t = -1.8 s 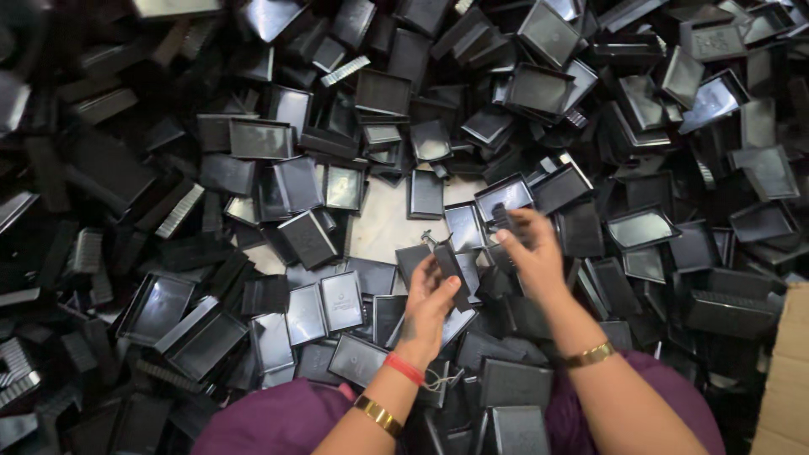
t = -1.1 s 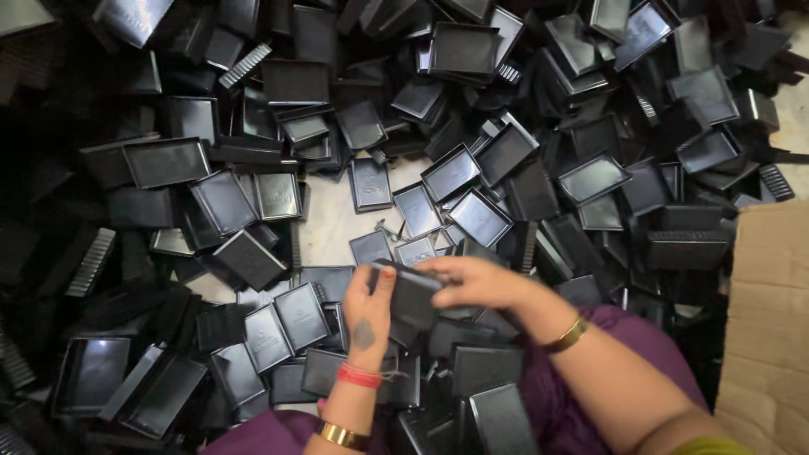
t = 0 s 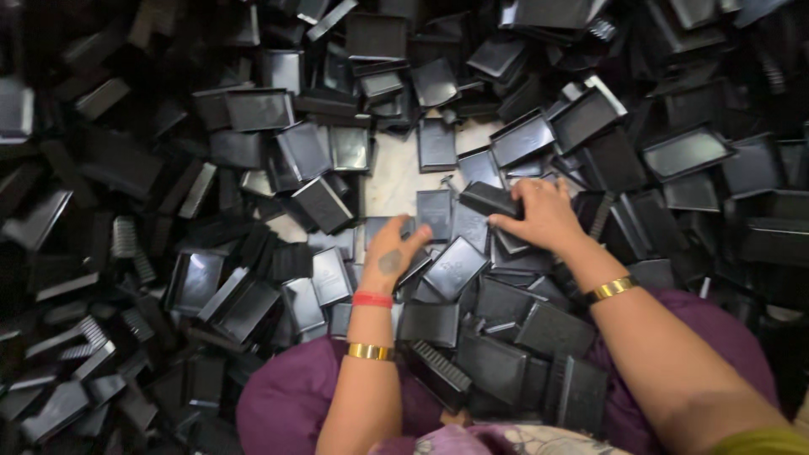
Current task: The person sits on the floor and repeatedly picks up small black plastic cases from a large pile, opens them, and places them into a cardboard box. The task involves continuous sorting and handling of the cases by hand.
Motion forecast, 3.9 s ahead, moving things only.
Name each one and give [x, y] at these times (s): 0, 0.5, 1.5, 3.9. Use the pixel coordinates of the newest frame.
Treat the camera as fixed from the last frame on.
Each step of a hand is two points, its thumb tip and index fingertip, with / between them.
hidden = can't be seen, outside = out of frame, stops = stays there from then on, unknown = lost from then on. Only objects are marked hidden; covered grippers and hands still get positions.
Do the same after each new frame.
black plastic case: [490, 201] [493, 188] [486, 178] hidden
left hand: [426, 232]/[402, 217] [362, 232]/[344, 226] [353, 230]/[310, 227] [442, 273]/[425, 246]
right hand: [492, 222]/[519, 198] [497, 211]/[520, 188] [487, 202]/[510, 180] outside

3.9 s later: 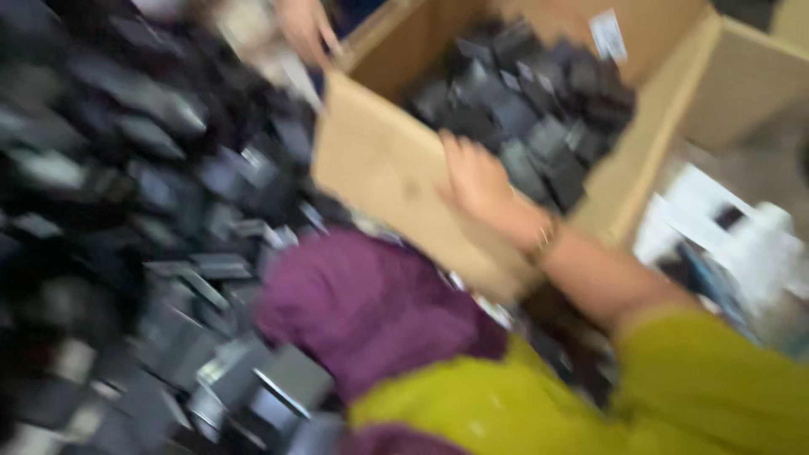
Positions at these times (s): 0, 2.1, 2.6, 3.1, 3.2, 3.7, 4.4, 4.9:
large open cardboard box: [518, 139] [429, 155] stops
stack of black plastic cases: hidden hidden hidden hidden hidden [166, 430] [262, 364] [146, 417]
right hand: [436, 180]/[438, 132] [312, 243]/[306, 229] [451, 91]/[483, 73] [266, 374]/[226, 341] [276, 426]/[224, 403] [318, 334]/[294, 307] [223, 344]/[217, 320] [172, 344]/[181, 299]

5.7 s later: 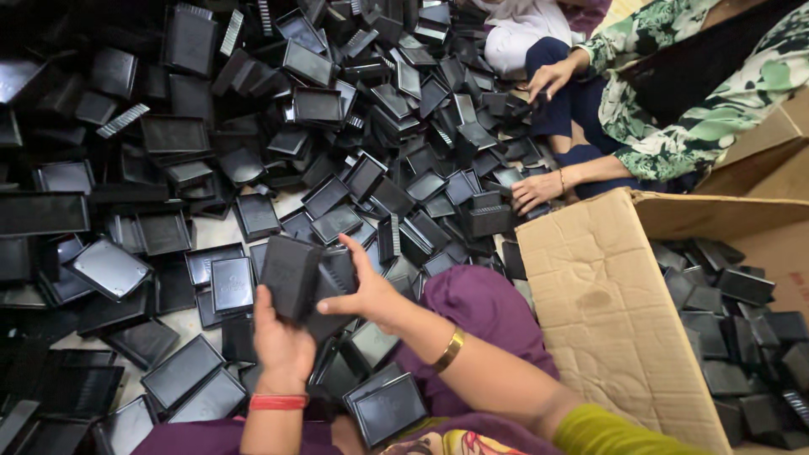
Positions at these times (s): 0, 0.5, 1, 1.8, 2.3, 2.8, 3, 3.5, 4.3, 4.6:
stack of black plastic cases: [303, 283] [337, 280] [343, 303] [781, 312] hidden hidden hidden hidden hidden hidden
stack of black plastic cases: hidden hidden hidden hidden hidden [393, 304] [359, 294] [326, 282] [330, 281] [270, 288]
left hand: [261, 289]/[285, 272] [297, 299]/[287, 288] [363, 341]/[308, 270] [201, 302]/[210, 290] [222, 310]/[218, 288] [301, 284]/[287, 273] [348, 282]/[333, 269] [295, 270]/[298, 263] [297, 264]/[287, 258] [236, 276]/[230, 284]
right hand: [326, 312]/[342, 239] [362, 276]/[394, 233] [350, 324]/[360, 244] [784, 279]/[726, 267] [313, 365]/[309, 312] [398, 312]/[393, 287] [375, 267]/[365, 271] [361, 250]/[350, 255] [348, 232]/[342, 256] [361, 316]/[335, 275]

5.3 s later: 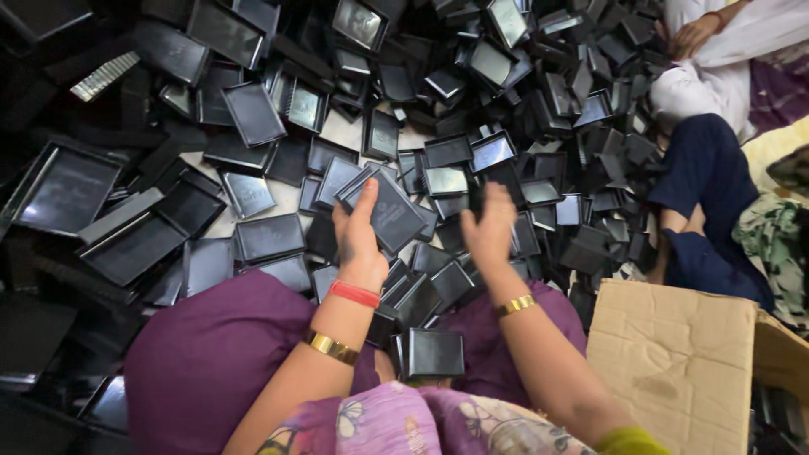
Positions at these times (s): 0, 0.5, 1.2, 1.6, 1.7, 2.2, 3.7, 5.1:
stack of black plastic cases: [383, 209] [387, 208] [482, 248] hidden hidden hidden hidden hidden
stack of black plastic cases: hidden hidden hidden hidden hidden [410, 294] [405, 225] [429, 248]
left hand: [369, 186]/[363, 180] [372, 180]/[375, 175] [391, 216]/[388, 197] [330, 194]/[322, 189] [341, 193]/[331, 189] [364, 195]/[352, 184] [377, 217]/[390, 209] [432, 264]/[422, 212]
right hand: [463, 208]/[482, 182] [437, 197]/[434, 196] [508, 262]/[490, 231] outside [783, 324]/[805, 314] [411, 318]/[376, 271] [445, 236]/[427, 230] [451, 257]/[450, 232]

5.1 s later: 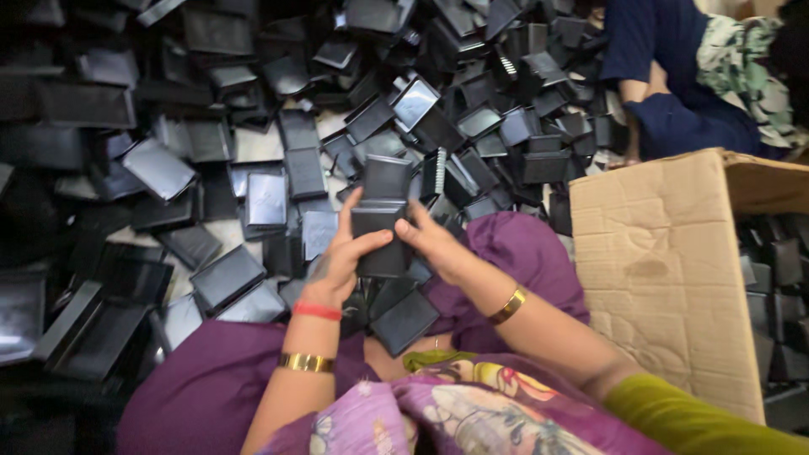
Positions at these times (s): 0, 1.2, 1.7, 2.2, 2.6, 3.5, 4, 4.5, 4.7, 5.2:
stack of black plastic cases: hidden [319, 223] [342, 223] [320, 189] [302, 200] [321, 200] [282, 215] [367, 214] [394, 227] hidden
left hand: [386, 237]/[361, 189] [352, 271]/[330, 234] [316, 203]/[314, 200] [304, 185]/[308, 180] [266, 198]/[283, 187] [297, 190]/[295, 187] [264, 202]/[262, 201] [364, 209]/[338, 181] [358, 212]/[354, 188] [356, 296]/[334, 272]
right hand: [403, 221]/[401, 196] [805, 191]/outside [367, 241]/[361, 206] [372, 263]/[367, 239] [370, 270]/[375, 255] [353, 168]/[347, 181] [319, 166]/[327, 141] [395, 212]/[385, 179] [407, 238]/[399, 195] [762, 264]/[780, 259]

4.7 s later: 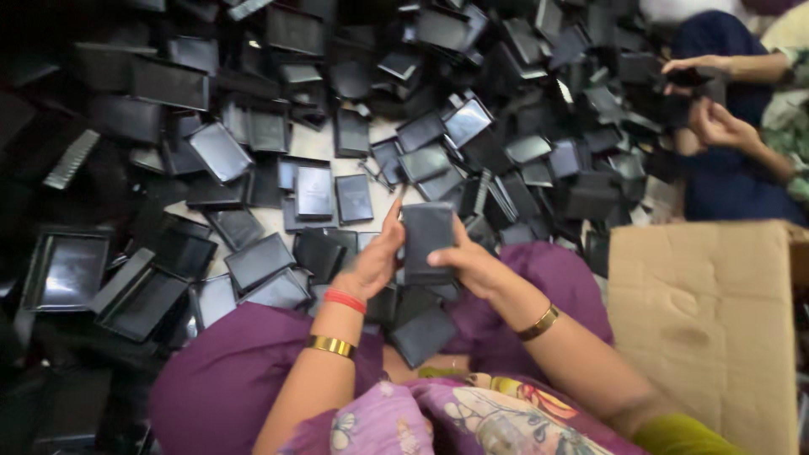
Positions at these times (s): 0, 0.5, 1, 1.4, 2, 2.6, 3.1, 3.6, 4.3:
stack of black plastic cases: hidden [468, 256] [458, 252] [451, 250] [451, 230] [426, 234] [422, 225] stops
black plastic case: hidden hidden [362, 242] [367, 253] [389, 253] [336, 252] [359, 258] [382, 246] [395, 248]
left hand: [398, 222]/[395, 197] [379, 303]/[361, 275] [367, 249]/[343, 242] [382, 254]/[353, 256] [402, 268]/[364, 235] [349, 239]/[309, 213] [355, 244]/[328, 230] [399, 264]/[359, 229] [406, 267]/[377, 244]
right hand: [441, 256]/[439, 211] outside [466, 271]/[451, 251] [445, 259]/[458, 237] [451, 211]/[449, 208] [430, 222]/[425, 210] [430, 211]/[420, 210] [433, 211]/[425, 209] [438, 212]/[426, 211]

